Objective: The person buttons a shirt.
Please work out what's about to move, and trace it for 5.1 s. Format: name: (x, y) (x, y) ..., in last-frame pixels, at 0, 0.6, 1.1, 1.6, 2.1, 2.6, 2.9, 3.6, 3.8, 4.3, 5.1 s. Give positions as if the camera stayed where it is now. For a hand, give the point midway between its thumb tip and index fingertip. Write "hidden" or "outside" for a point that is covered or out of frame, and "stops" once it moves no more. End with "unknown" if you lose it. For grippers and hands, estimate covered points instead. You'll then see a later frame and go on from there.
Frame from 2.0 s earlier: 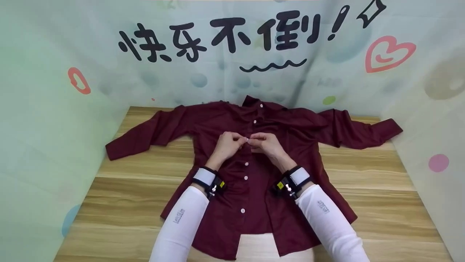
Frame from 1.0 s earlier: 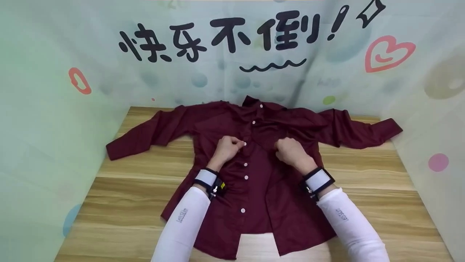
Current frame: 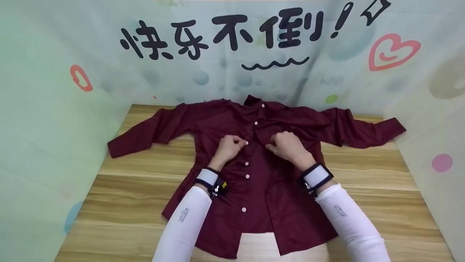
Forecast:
right hand: (270, 142) (267, 139) (261, 135) (255, 137) (254, 136) (254, 136) (254, 137) (253, 137) (253, 138) (256, 137) (252, 137)

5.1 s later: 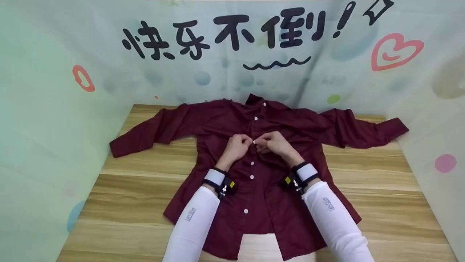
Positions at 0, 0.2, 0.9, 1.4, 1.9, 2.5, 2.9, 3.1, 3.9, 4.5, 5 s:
left hand: (251, 136) (249, 134) (236, 149) (236, 138) (253, 151) (240, 170) (238, 166) (234, 153) (234, 147) (239, 143) (243, 152)
right hand: (254, 137) (255, 135) (275, 147) (269, 137) unknown

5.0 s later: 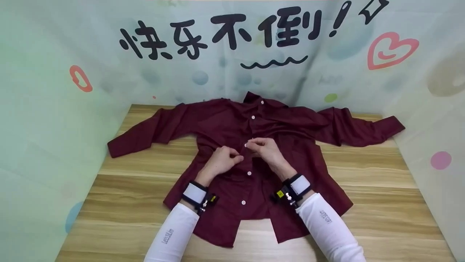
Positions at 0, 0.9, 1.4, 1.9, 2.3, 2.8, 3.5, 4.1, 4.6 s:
left hand: (241, 152) (245, 141) (245, 141) (244, 144) (244, 147) (245, 148) (248, 144) stops
right hand: (244, 140) (247, 140) (255, 138) (274, 147) (269, 151) (268, 148) (260, 141) (256, 141) (254, 141)

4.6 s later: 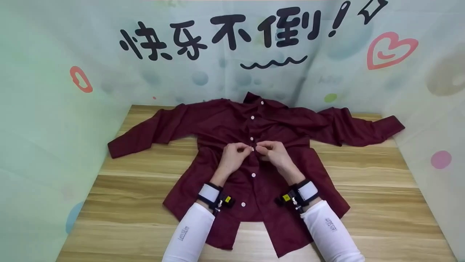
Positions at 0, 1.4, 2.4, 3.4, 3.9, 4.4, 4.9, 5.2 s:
left hand: (250, 143) (248, 143) (248, 146) (233, 150) stops
right hand: (254, 141) (251, 143) (253, 146) (272, 148) (276, 174) (281, 173) (289, 184) (261, 155)

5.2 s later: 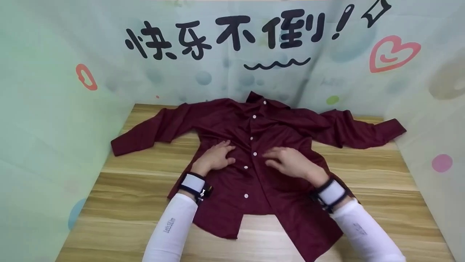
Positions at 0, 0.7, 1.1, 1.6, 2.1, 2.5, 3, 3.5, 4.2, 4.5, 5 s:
left hand: (234, 148) (236, 168) (228, 174) (236, 174) (238, 177) (241, 171) (238, 165) (241, 166) (248, 168) (244, 160) (243, 160)
right hand: (263, 155) (250, 140) (250, 140) unknown

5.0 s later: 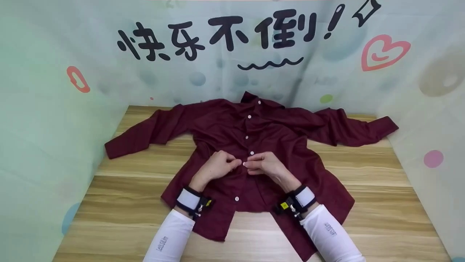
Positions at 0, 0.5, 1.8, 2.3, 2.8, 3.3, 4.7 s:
right hand: (244, 158) (244, 158) (260, 174) (255, 163) (252, 159) (251, 159) (247, 158)

